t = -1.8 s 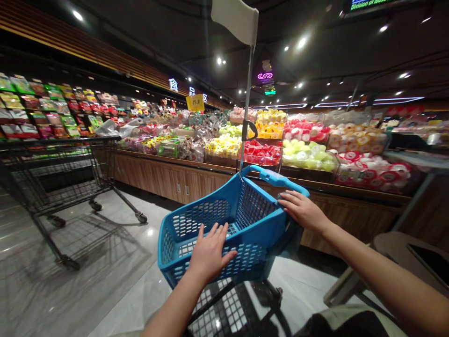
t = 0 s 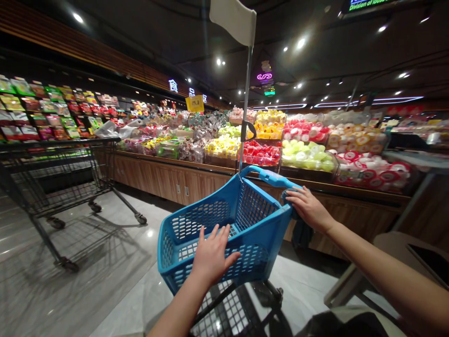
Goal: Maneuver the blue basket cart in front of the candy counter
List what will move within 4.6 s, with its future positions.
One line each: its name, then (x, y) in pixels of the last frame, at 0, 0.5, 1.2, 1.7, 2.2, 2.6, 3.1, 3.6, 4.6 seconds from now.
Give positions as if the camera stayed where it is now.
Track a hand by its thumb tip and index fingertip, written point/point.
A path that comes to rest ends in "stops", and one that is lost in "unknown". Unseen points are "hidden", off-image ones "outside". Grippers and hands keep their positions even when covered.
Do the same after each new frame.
small blue shopping cart: (228, 236) (228, 236) (230, 236) (225, 237) (226, 238) (222, 238) stops
dark gray-blue cloth: (300, 225) (294, 228) (290, 224) (288, 232) (304, 222) (285, 237) (296, 229) (290, 232) (295, 225)
left hand: (240, 251)/(231, 226) (240, 252)/(231, 226) (241, 249)/(232, 227) (256, 238)/(246, 218) (256, 244)/(245, 219) (249, 241)/(240, 220) (248, 246)/(239, 223) (250, 246)/(240, 223) (254, 249)/(243, 230)
right hand: (292, 205)/(284, 201) (284, 208)/(280, 204) (281, 208)/(277, 206) (277, 214)/(271, 208) (295, 201)/(289, 197) (278, 213)/(272, 206) (290, 207)/(284, 199) (282, 209)/(276, 203) (294, 199)/(288, 190)

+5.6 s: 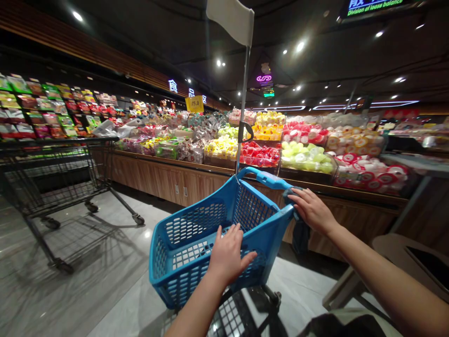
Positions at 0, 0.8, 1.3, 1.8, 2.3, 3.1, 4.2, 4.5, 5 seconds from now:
dark gray-blue cloth: (300, 227) (286, 239) (301, 227) (289, 239) (290, 236) (288, 238) (283, 242) (293, 235) (290, 236)
left hand: (256, 252)/(245, 232) (256, 254)/(244, 232) (258, 256)/(245, 234) (259, 255)/(246, 234) (258, 256)/(246, 234) (262, 256)/(248, 233) (261, 257)/(248, 233) (265, 257)/(250, 232) (269, 256)/(253, 231)
right hand: (293, 206)/(287, 198) (281, 217)/(274, 209) (297, 204)/(289, 198) (284, 214)/(277, 208) (286, 215)/(280, 204) (284, 215)/(277, 205) (280, 220)/(272, 210) (287, 211)/(284, 199) (286, 214)/(280, 206)

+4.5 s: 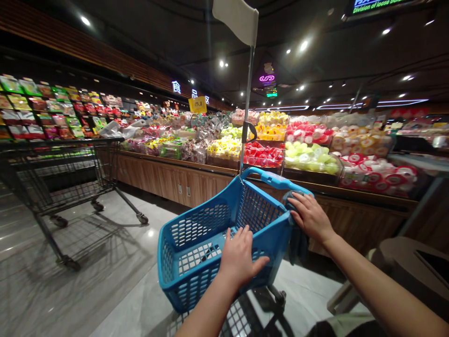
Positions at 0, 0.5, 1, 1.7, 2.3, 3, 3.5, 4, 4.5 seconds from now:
small blue shopping cart: (229, 242) (231, 243) (230, 243) (223, 241) (204, 237) (205, 233) (192, 237) (182, 234) (183, 234)
dark gray-blue cloth: (297, 236) (294, 238) (297, 238) (304, 235) (268, 261) (277, 231) (261, 267) (222, 230) (234, 259)
left hand: (269, 258)/(254, 233) (273, 257)/(256, 232) (270, 261)/(255, 235) (246, 257)/(240, 236) (247, 239)/(241, 219) (249, 244)/(244, 225) (212, 250)/(218, 228) (188, 238)/(189, 220) (195, 236)/(199, 227)
right hand: (291, 211)/(288, 200) (290, 215)/(283, 207) (292, 214)/(285, 205) (301, 208)/(293, 202) (261, 245)/(251, 230) (277, 216)/(264, 210) (252, 245)/(238, 229) (234, 242)/(220, 231) (230, 233)/(218, 227)

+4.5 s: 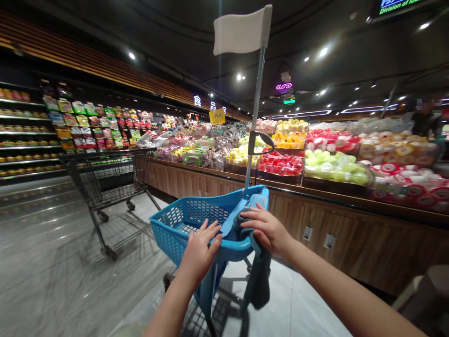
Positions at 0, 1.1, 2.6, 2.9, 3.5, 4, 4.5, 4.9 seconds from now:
dark gray-blue cloth: (257, 257) (251, 215) (259, 254) (265, 222) (266, 262) (269, 238) (269, 262) (265, 249)
left hand: (221, 235)/(224, 228) (226, 233)/(228, 226) (208, 231)/(216, 233) (216, 232)/(224, 235) (214, 233)/(223, 236) (215, 234)/(225, 234) (215, 234)/(224, 239) (220, 235)/(229, 230)
right hand: (253, 234)/(242, 227) (264, 224)/(253, 214) (255, 246)/(243, 228) (270, 225)/(258, 216) (261, 259)/(250, 241) (271, 239)/(258, 228) (264, 253)/(250, 238) (264, 239)/(252, 228)

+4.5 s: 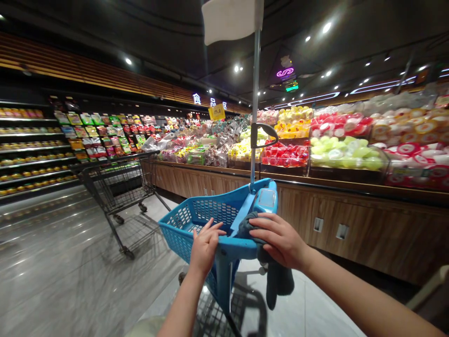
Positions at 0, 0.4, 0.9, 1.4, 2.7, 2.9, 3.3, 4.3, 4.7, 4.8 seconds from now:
small blue shopping cart: (215, 227) (214, 230) (207, 233) (213, 223) (240, 228) (244, 226) (246, 227) (248, 227) stops
dark gray-blue cloth: (272, 260) (268, 246) (261, 235) (249, 200) (269, 236) (262, 223) (251, 250) (271, 241) (283, 238) (275, 239)
left hand: (218, 232)/(228, 236) (223, 233)/(232, 228) (210, 237)/(218, 247) (193, 225)/(200, 236) (211, 218)/(217, 207) (215, 212)/(220, 205) (214, 209)/(222, 206) (215, 214)/(220, 210) (221, 207)/(225, 214) (221, 206)/(224, 213)
right hand: (266, 250)/(252, 235) (266, 236)/(254, 226) (257, 217)/(248, 208) (253, 209)/(244, 199) (267, 214)/(262, 203) (257, 214)/(255, 202) (249, 222)/(243, 208) (261, 223)/(255, 207) (256, 206)/(255, 196) (253, 206)/(251, 196)

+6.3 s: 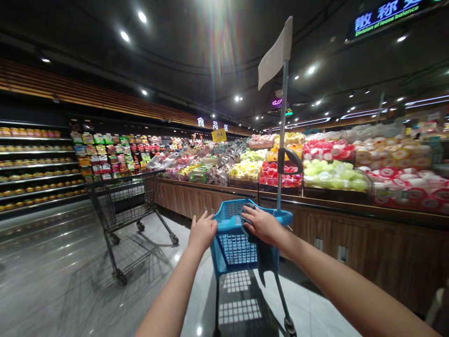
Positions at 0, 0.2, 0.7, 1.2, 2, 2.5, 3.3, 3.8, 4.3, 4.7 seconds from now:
dark gray-blue cloth: (265, 249) (270, 247) (246, 250) (267, 243) (260, 249) (254, 251) (262, 241) (242, 257) (262, 244) (241, 250)
left hand: (216, 221)/(220, 227) (216, 221)/(221, 227) (214, 220)/(218, 226) (215, 221)/(219, 228) (214, 221)/(219, 227) (214, 221)/(219, 228) (217, 222)/(221, 227) (217, 222)/(218, 218) (220, 221)/(216, 207) (217, 220)/(212, 207)
right hand: (245, 224)/(241, 215) (252, 221)/(248, 213) (231, 222)/(230, 215) (247, 218)/(245, 212) (238, 226)/(237, 214) (232, 224)/(232, 214) (247, 221)/(244, 215) (240, 226)/(235, 217) (241, 221)/(238, 215) (238, 226)/(233, 217)

